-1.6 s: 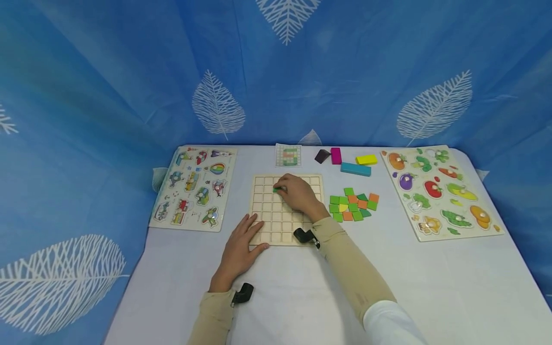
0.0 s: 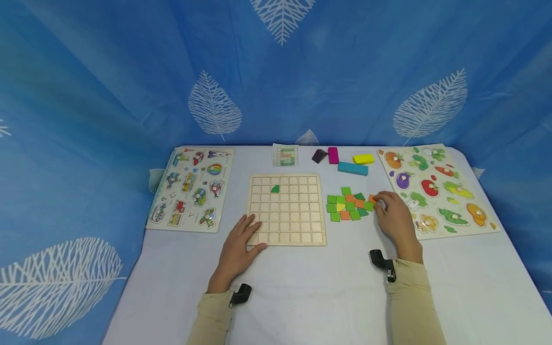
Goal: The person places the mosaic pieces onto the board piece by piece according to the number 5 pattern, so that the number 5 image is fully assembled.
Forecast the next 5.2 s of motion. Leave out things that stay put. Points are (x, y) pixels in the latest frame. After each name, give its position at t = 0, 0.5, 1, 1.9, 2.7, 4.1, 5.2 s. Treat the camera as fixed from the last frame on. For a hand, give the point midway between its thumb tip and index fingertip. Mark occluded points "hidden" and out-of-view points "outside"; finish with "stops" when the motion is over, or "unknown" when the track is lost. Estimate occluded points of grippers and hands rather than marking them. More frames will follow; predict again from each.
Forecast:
orange square tile: (373, 198) (371, 196) (290, 198) (275, 197) stops
orange square tile: (360, 203) (360, 203) (360, 203) (360, 203) (358, 204) (354, 198) (274, 206)
right hand: (378, 202) (373, 199) (293, 200) (276, 202) (363, 205) (356, 199) (273, 211)

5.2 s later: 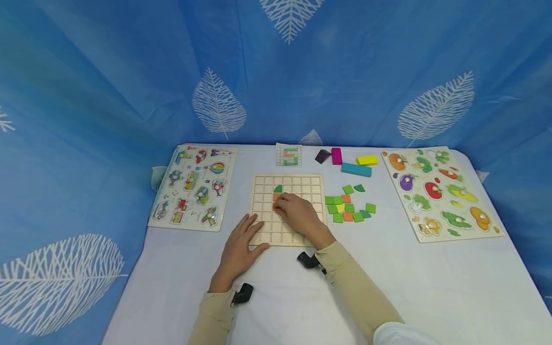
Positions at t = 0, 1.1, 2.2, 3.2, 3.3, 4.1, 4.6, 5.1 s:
orange square tile: (348, 217) (347, 217) (330, 213) (288, 207) stops
orange square tile: (346, 198) (346, 198) (346, 198) (346, 198) (346, 198) (349, 199) (359, 198) (357, 200)
right hand: (276, 210) (351, 220) (332, 215) (288, 210) (288, 210) (351, 200) (362, 201) (359, 200)

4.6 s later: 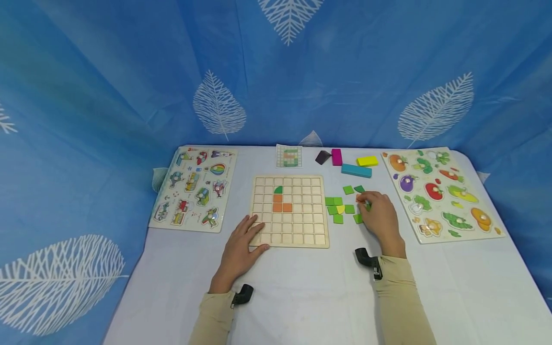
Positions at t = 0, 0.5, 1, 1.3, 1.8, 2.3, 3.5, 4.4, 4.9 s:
orange square tile: (359, 198) (357, 201) (305, 207) (299, 208) stops
light green square tile: (371, 208) (371, 208) (371, 208) (371, 208) (371, 208) (371, 208) (371, 208) (371, 208) (313, 195)
right hand: (362, 202) (359, 201) (306, 209) (298, 210) (297, 211) (300, 211) (372, 216) (375, 210) (315, 196)

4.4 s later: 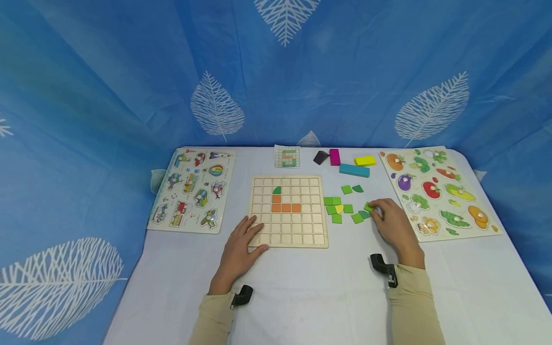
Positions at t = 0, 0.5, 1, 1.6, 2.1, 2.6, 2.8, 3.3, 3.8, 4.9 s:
light green square tile: (369, 207) (311, 195) (288, 190) stops
light green square tile: (347, 190) (347, 190) (347, 190) (347, 190) (348, 192) (356, 195) (356, 195) (357, 195) (329, 193) (296, 190)
right hand: (373, 209) (314, 196) (287, 192) (294, 194) (346, 193) (356, 195) (356, 197) (360, 196) (330, 192) (297, 192)

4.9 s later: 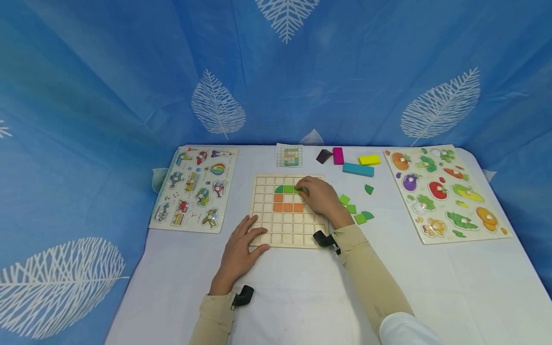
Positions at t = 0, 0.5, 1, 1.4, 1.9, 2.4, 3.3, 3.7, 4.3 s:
light green square tile: (344, 199) (345, 195) (346, 191) (345, 191) (323, 192) (309, 191) stops
right hand: (299, 192) (328, 196) (351, 195) (349, 193) (326, 192) (309, 191) (311, 192) (341, 196) (350, 208)

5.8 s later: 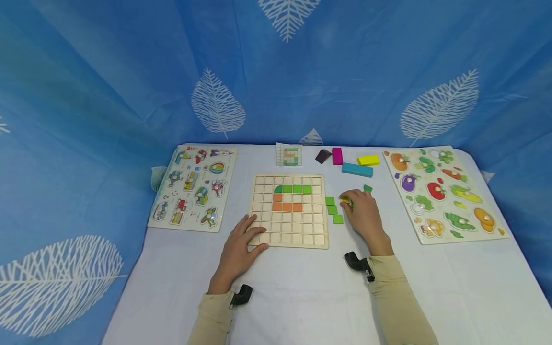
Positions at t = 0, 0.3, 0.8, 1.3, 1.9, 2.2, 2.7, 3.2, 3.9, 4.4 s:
yellow quarter-circle tile: (345, 201) (340, 201) (311, 206) (307, 209) stops
light green square tile: hidden hidden (356, 205) (356, 205) (356, 205) (356, 205) (355, 205) (353, 204) (332, 209) (307, 217)
right hand: (345, 200) (338, 200) (309, 208) (305, 209) (308, 214) (332, 215) (361, 208) (356, 204) (334, 209) (308, 222)

